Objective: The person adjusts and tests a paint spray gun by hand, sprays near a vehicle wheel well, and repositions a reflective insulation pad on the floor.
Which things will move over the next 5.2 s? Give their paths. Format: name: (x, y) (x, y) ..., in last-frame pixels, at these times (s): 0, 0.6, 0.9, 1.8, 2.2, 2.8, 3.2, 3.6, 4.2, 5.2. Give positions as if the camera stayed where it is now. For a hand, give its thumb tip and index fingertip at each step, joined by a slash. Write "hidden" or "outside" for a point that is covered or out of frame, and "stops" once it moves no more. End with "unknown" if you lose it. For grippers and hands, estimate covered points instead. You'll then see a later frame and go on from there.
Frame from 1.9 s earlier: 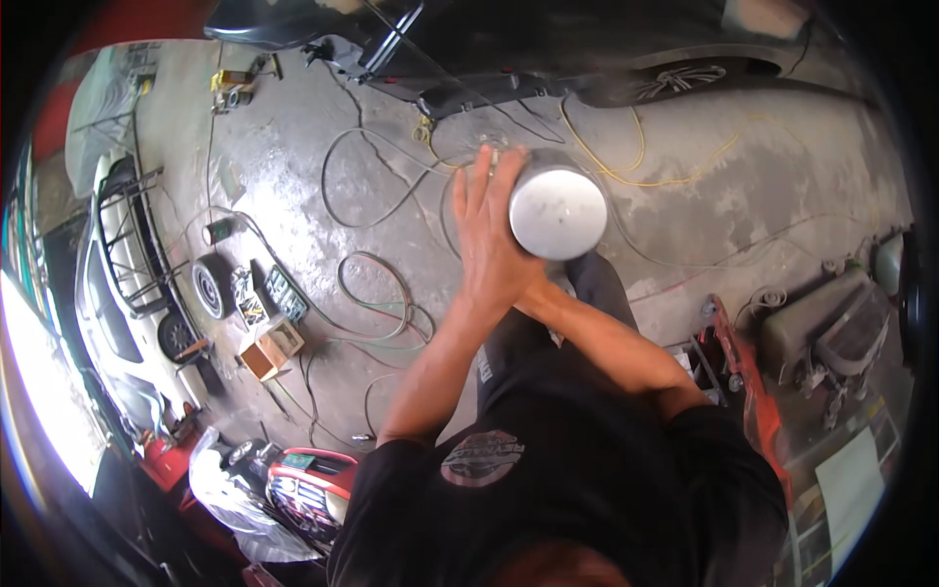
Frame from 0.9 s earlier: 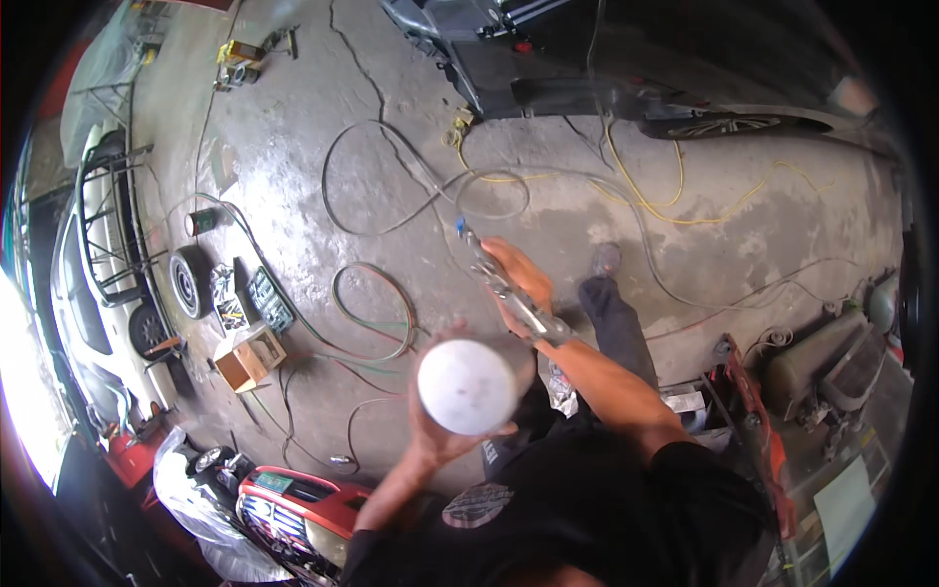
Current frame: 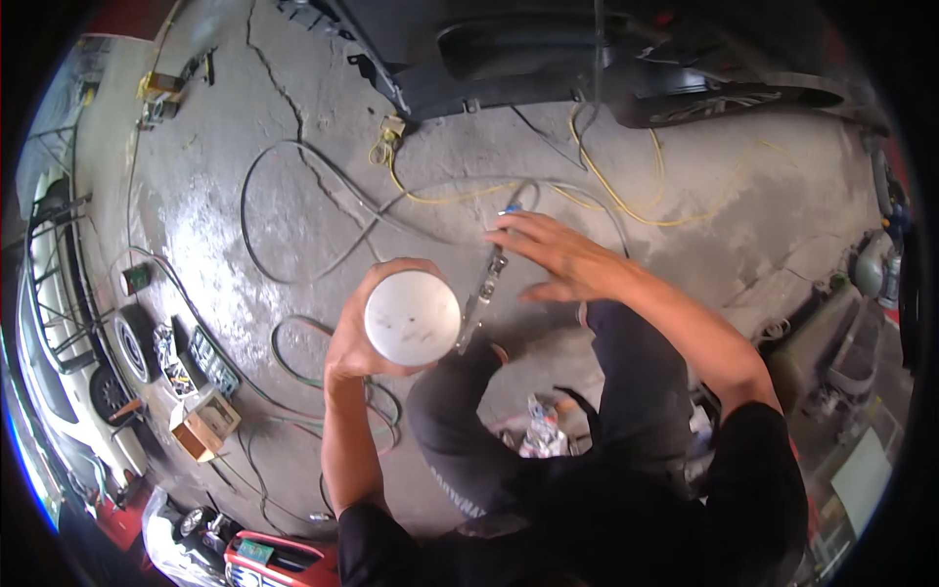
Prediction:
metal paint spray gun with cup: (443, 316) (425, 183) (458, 168) (477, 150) (483, 88) (495, 84) (501, 66) (498, 66) (503, 64) (474, 54)
gray air hose: (384, 213) (524, 230) (586, 174) (586, 166) (578, 155) (579, 173) (519, 218) (534, 213) (529, 163) (497, 168)
long black rubber seal strip: (599, 51) (599, 51) (599, 51) (599, 51) (504, 96) (543, 165) (499, 159) stops
left hand: (431, 365)/(417, 268) (415, 177)/(343, 157) (463, 159)/(391, 133) (461, 146)/(422, 115) (555, 124)/(514, 72) (558, 176)/(560, 162) (496, 126)/(497, 119) (500, 141)/(500, 129) (463, 136)/(449, 123) (423, 150)/(417, 135)
right hand: (529, 295)/(500, 244) (470, 195)/(469, 178) (490, 209)/(467, 187) (512, 184)/(489, 169) (493, 131)/(489, 122) (503, 124)/(497, 103) (505, 95)/(496, 92) (501, 94)/(489, 88) (502, 98)/(494, 76) (475, 82)/(464, 66)

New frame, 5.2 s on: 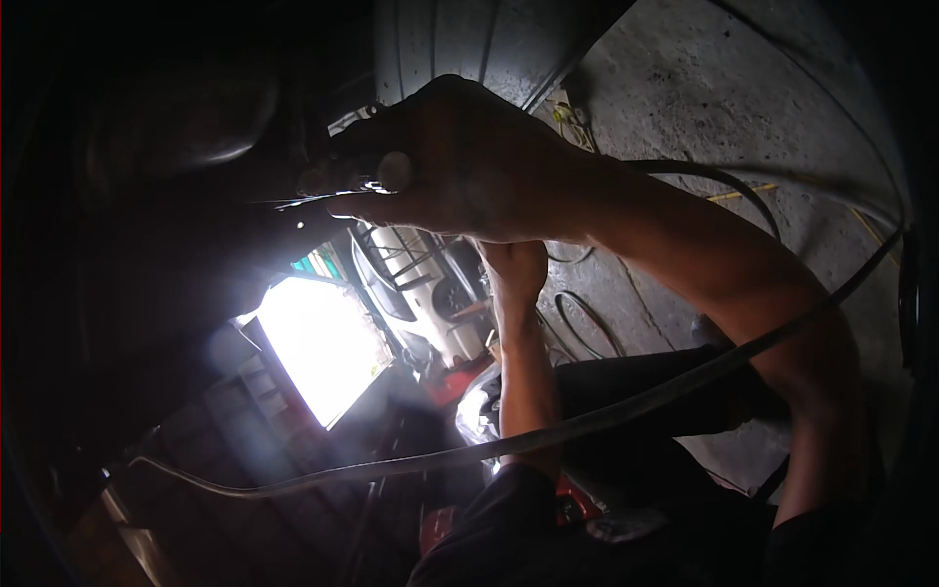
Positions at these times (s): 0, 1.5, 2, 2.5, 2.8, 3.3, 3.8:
metal paint spray gun with cup: (308, 169) (293, 135) (297, 151) (341, 136) (306, 165) (336, 140) (356, 134)
gray air hose: (712, 172) (661, 279) (660, 281) (652, 279) (657, 286) (656, 304) (656, 309)
left hand: (523, 206)/(505, 185) (536, 180)/(511, 146) (538, 183)/(526, 152) (538, 182)/(531, 165) (534, 189)/(525, 169) (546, 177)/(536, 153) (559, 173)/(544, 146)
right hand: (357, 204)/(342, 171) (308, 160)/(283, 112) (345, 198)/(319, 163) (359, 179)/(362, 136) (343, 198)/(353, 165) (366, 174)/(382, 136) (396, 152)/(412, 125)

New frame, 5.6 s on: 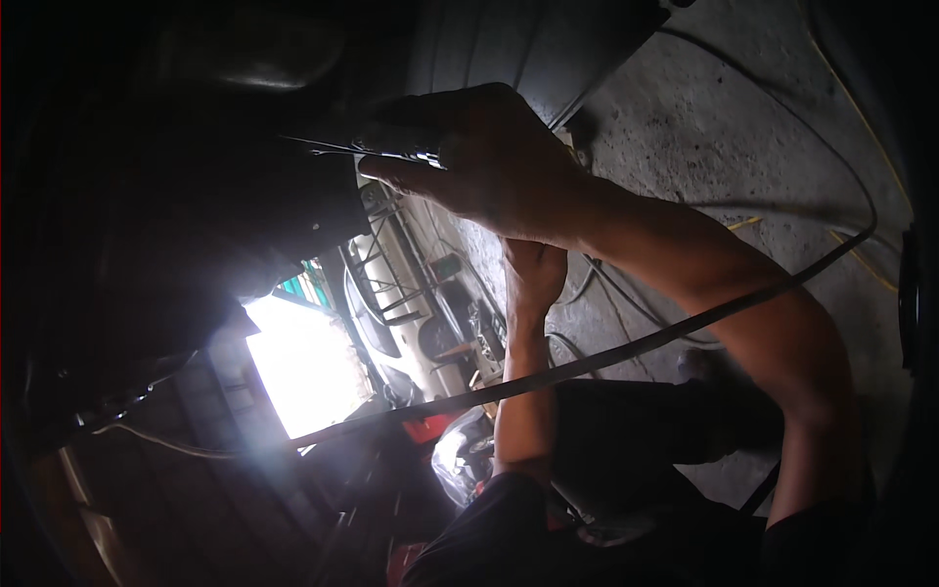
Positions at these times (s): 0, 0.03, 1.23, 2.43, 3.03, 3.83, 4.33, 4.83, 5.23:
metal paint spray gun with cup: (352, 135) (354, 132) (359, 161) (339, 126) (367, 129) (399, 149) (406, 173) (406, 177) (425, 205)
gray air hose: (638, 308) (639, 307) (694, 196) (584, 181) (625, 306) (651, 344) (657, 355) (658, 349) (664, 399)
left hand: (561, 223)/(548, 201) (560, 224)/(550, 203) (557, 219)/(548, 202) (558, 209)/(547, 176) (560, 209)/(562, 183) (566, 196)/(559, 180) (567, 203)/(570, 193) (565, 208)/(563, 193) (590, 225)/(582, 202)
right hand: (374, 184)/(370, 142) (374, 184)/(366, 137) (392, 194)/(393, 157) (344, 169)/(378, 177) (397, 166)/(394, 151) (431, 189)/(453, 173) (453, 238)/(486, 204) (454, 241)/(478, 227) (526, 281)/(522, 251)

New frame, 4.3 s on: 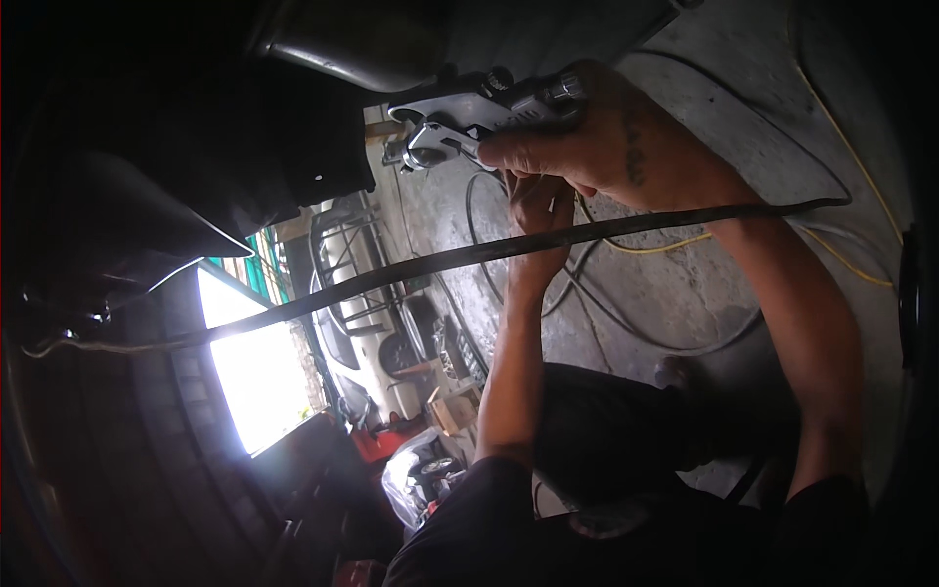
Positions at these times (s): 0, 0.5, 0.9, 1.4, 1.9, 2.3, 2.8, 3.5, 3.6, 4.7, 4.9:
metal paint spray gun with cup: (448, 106) (444, 111) (440, 163) (436, 273) (453, 299) (418, 311) (312, 384) (197, 339) (211, 335) (239, 206) (226, 191)
gray air hose: (646, 340) (644, 339) (662, 369) (766, 260) (778, 245) (669, 287) (342, 406) (321, 402) (310, 393) (251, 232) (197, 215)
left hand: (566, 190)/(570, 181) (563, 197)/(561, 185) (581, 220)/(575, 199) (575, 232)/(565, 187) (553, 307)/(556, 284) (604, 353)/(607, 334) (610, 476)/(619, 457) (471, 540)/(485, 525) (449, 518)/(461, 507) (346, 301)/(356, 297) (300, 247)/(305, 241)
right hand: (486, 163)/(509, 153) (483, 171)/(497, 175) (530, 243)/(526, 220) (544, 321)/(507, 292) (570, 334)/(521, 296) (520, 362)/(460, 322) (343, 449)/(325, 412) (230, 393)/(227, 363) (241, 388)/(236, 360) (237, 229)/(240, 215) (225, 212)/(227, 197)

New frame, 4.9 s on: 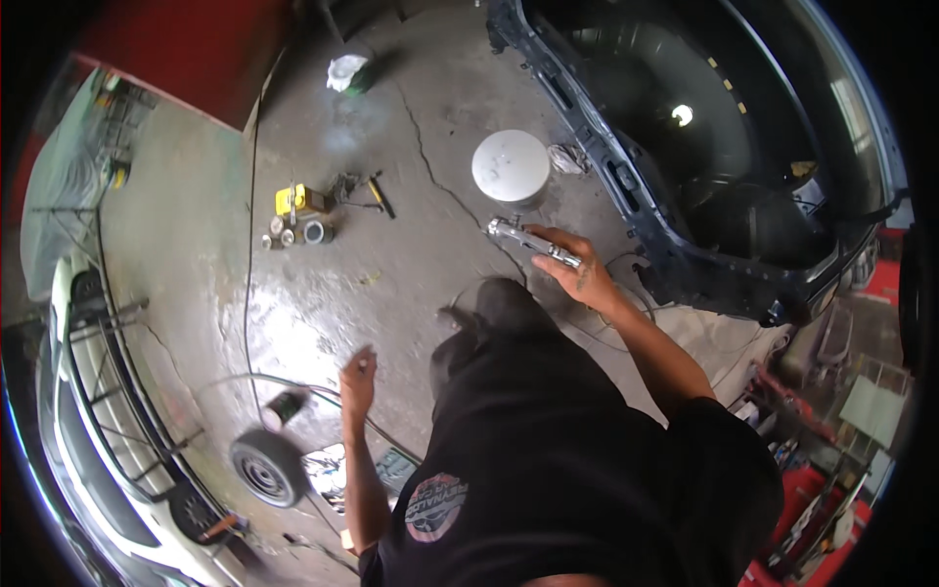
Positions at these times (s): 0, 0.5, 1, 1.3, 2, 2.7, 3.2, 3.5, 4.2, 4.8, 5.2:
metal paint spray gun with cup: (514, 213) (429, 64) outside outside outside outside outside outside outside outside outside
gray air hose: (624, 257) (537, 125) outside outside outside outside outside outside outside outside outside
left hand: (373, 356)/(370, 344) outside outside outside outside outside outside outside outside outside outside
right hand: (538, 258)/(530, 231) (434, 100)/(436, 78) (387, 0)/outside outside outside outside outside outside outside outside outside

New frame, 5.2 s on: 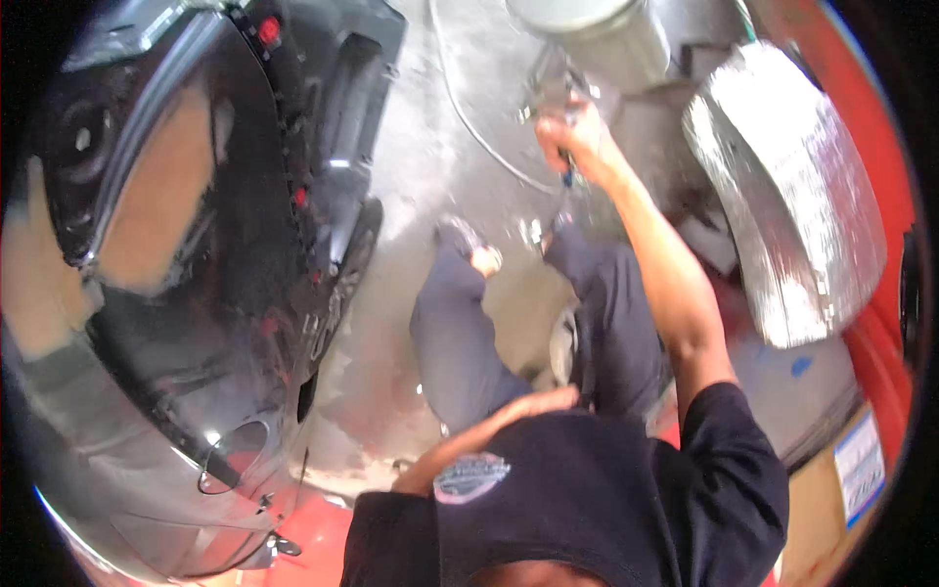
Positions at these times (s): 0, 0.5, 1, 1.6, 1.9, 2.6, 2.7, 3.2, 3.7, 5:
metal paint spray gun with cup: (580, 62) (507, 59) (437, 110) (477, 101) (497, 79) (472, 78) (476, 80) (450, 78) (475, 77) (458, 82)
gray air hose: (477, 135) (489, 135) (431, 23) (478, 179) (476, 172) (482, 182) (481, 184) (468, 175) (487, 182) (472, 60)
left hand: (585, 412)/(593, 411) (489, 197)/(492, 192) (460, 117)/(440, 85) (498, 117)/(478, 79) (446, 119)/(433, 93) (490, 145)/(470, 105) (480, 143)/(465, 106) (435, 129)/(426, 108) (477, 135)/(487, 126) (477, 131)/(481, 121)
right hand: (544, 126)/(557, 141) (508, 124)/(499, 132) (468, 166)/(461, 170) (474, 145)/(480, 116) (482, 116)/(491, 91) (465, 113)/(472, 86) (467, 114)/(473, 87) (453, 114)/(459, 89) stops

